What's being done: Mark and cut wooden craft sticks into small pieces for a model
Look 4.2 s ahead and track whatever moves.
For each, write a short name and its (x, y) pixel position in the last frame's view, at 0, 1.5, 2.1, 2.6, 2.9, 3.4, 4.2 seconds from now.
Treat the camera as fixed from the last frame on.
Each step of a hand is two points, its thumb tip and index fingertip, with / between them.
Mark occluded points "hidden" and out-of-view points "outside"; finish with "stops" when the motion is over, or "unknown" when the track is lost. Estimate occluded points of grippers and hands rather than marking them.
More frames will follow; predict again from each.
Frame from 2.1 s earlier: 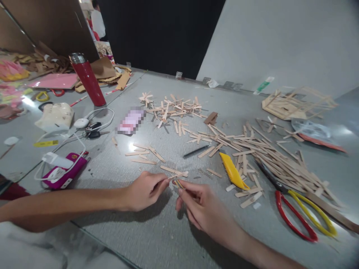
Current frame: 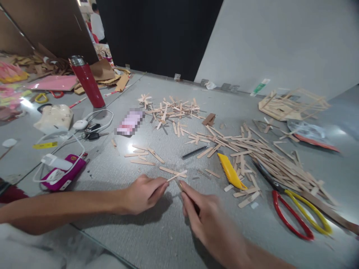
wooden craft stick: (176, 176) (174, 173) (173, 167) (175, 172) stops
slim yellow craft knife: (187, 196) (186, 197) (184, 185) (183, 188) (181, 183) (179, 183) hidden
left hand: (165, 184)/(164, 192) (164, 178)/(161, 188) (163, 172)/(163, 185) (165, 175)/(162, 190) (169, 173)/(165, 185) stops
right hand: (180, 193)/(172, 193) (174, 183)/(164, 186) (175, 183)/(169, 183) (173, 185)/(166, 189) (176, 185)/(168, 187) (197, 198)/(176, 181) (186, 189)/(173, 178)

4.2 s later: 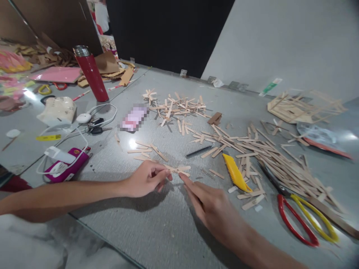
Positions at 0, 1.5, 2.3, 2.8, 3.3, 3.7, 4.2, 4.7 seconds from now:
wooden craft stick: (179, 170) (176, 183) (175, 189) (176, 184) (174, 160) (177, 164) stops
slim yellow craft knife: hidden (194, 190) (188, 194) (198, 187) (193, 176) (187, 180) (185, 183) (195, 197)
left hand: (173, 172)/(169, 184) (178, 190)/(174, 202) (177, 196)/(171, 208) (173, 187)/(170, 197) (168, 167)/(164, 178) (168, 171)/(171, 180) (168, 177)/(172, 179) (167, 176)/(170, 181)
right hand: (190, 189)/(176, 176) (188, 185)/(182, 186) (188, 192)/(181, 193) (192, 184)/(192, 191) (192, 179)/(182, 184) (187, 184)/(186, 197) (186, 189)/(182, 202) (183, 181)/(190, 209)

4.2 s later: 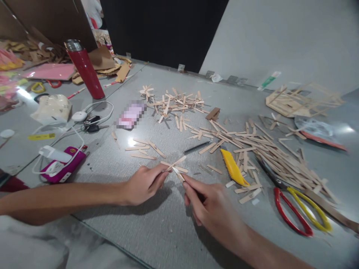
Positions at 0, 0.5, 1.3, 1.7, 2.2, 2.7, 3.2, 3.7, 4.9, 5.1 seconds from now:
slim yellow craft knife: (182, 179) (193, 194) (194, 196) (185, 185) (190, 192) (184, 185) (184, 187) (186, 185) (183, 174) (182, 175)
left hand: (165, 173)/(170, 175) (165, 172)/(168, 177) (163, 174)/(170, 174) (165, 174)/(168, 180) (166, 175)/(168, 181) (167, 176)/(165, 185) (168, 174)/(163, 186) (164, 170)/(166, 180) stops
right hand: (184, 185)/(179, 198) (180, 177)/(187, 204) (180, 177)/(172, 186) (178, 176)/(184, 199) (178, 177)/(184, 201) (175, 179)/(183, 203) (177, 184)/(176, 198) (178, 175)/(179, 195) (197, 184)/(183, 172) (206, 187)/(184, 173)

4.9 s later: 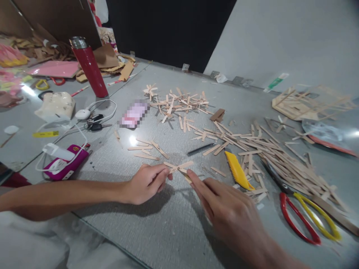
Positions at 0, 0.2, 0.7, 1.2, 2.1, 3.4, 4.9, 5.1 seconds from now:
wooden craft stick: (182, 167) (182, 166) (179, 163) (157, 155) hidden (187, 184) (182, 178) (181, 178)
slim yellow craft knife: (187, 176) (187, 177) (187, 173) (218, 174) (266, 170) stops
black pen: (201, 149) (201, 149) (201, 149) (201, 149) (205, 153) (232, 187) (217, 180) (216, 180)
left hand: (167, 170)/(168, 183) (167, 170)/(168, 183) (165, 168)/(167, 180) (157, 158)/(164, 156) (163, 170)/(168, 172) (176, 202)/(182, 194) (171, 196)/(176, 191) (172, 196)/(175, 190)
right hand: (202, 187)/(187, 174) (211, 190)/(188, 175) (212, 187)/(193, 173) (230, 182)/(220, 184) (214, 159)/(205, 155) (194, 177)/(198, 183) (186, 172)/(198, 188) (186, 172)/(198, 188)

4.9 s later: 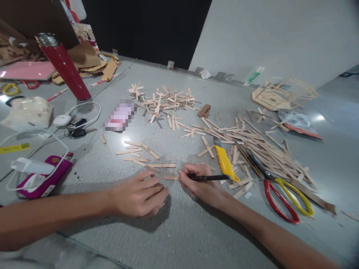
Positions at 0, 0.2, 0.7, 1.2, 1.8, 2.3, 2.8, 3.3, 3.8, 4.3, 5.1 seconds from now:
black pen: (206, 177) (206, 177) (205, 178) (203, 179) (223, 169) (208, 181) (206, 178) stops
right hand: (177, 172)/(189, 186) (177, 172)/(190, 186) (174, 172)/(188, 185) (174, 173)/(188, 185) (184, 164)/(196, 173) (176, 175)/(189, 187) (176, 173)/(188, 186) (176, 174)/(190, 187) (174, 172)/(187, 185) (174, 173)/(189, 186) (175, 171)/(191, 186)

